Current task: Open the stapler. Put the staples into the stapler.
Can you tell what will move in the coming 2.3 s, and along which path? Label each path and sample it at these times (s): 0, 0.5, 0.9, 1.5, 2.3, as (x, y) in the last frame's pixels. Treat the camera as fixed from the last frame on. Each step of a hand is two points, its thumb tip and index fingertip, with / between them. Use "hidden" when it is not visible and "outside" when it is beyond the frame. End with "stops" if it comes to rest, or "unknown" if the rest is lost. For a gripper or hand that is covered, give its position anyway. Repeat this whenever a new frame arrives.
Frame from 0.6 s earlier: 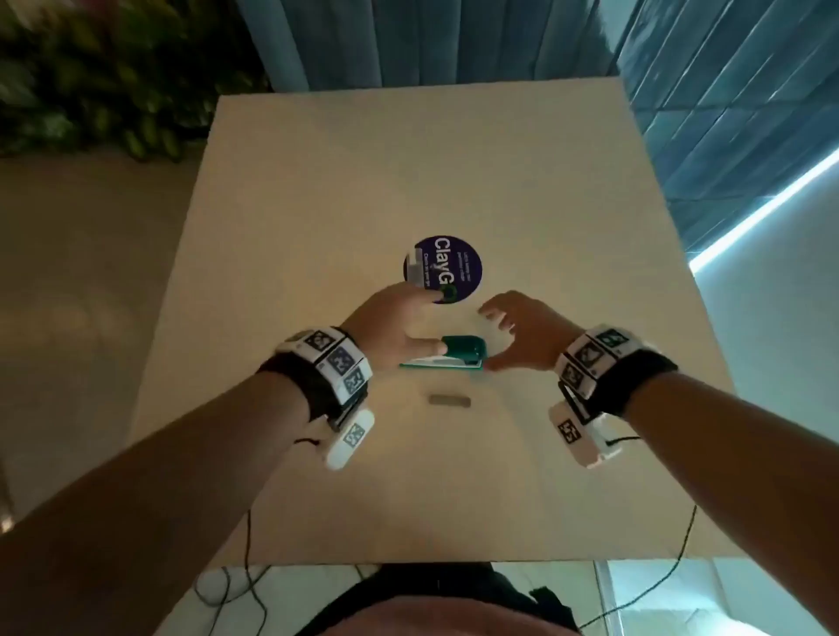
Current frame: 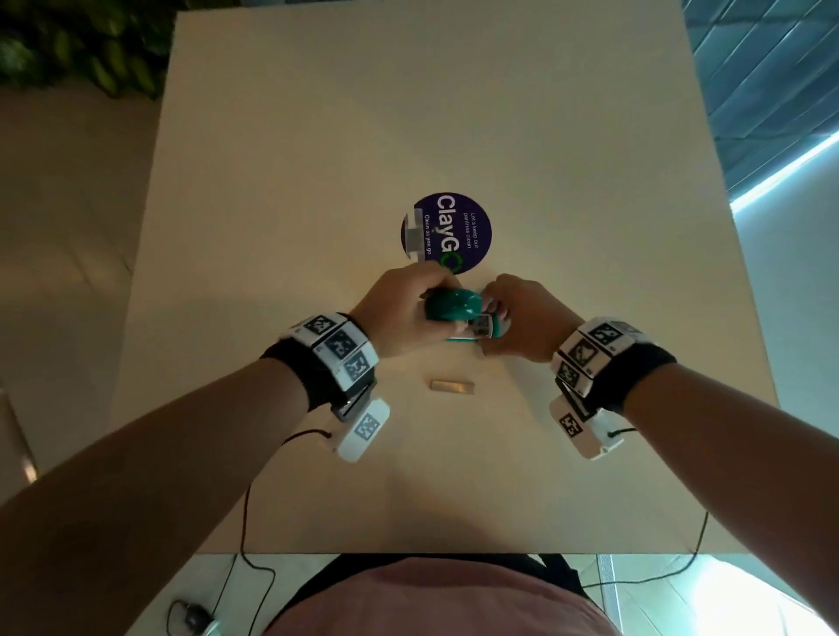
teal stapler: (459, 316) (405, 324) stops
strip of metal staples: (452, 386) (452, 386) (452, 386) (462, 374) (464, 321)
left hand: (455, 330)/(455, 302) (344, 336)/(339, 315) (349, 342)/(356, 316) stops
right hand: (480, 349)/(478, 310) (481, 350)/(476, 316) (479, 345)/(474, 308) (444, 373)/(444, 368) (444, 322)/(441, 319)

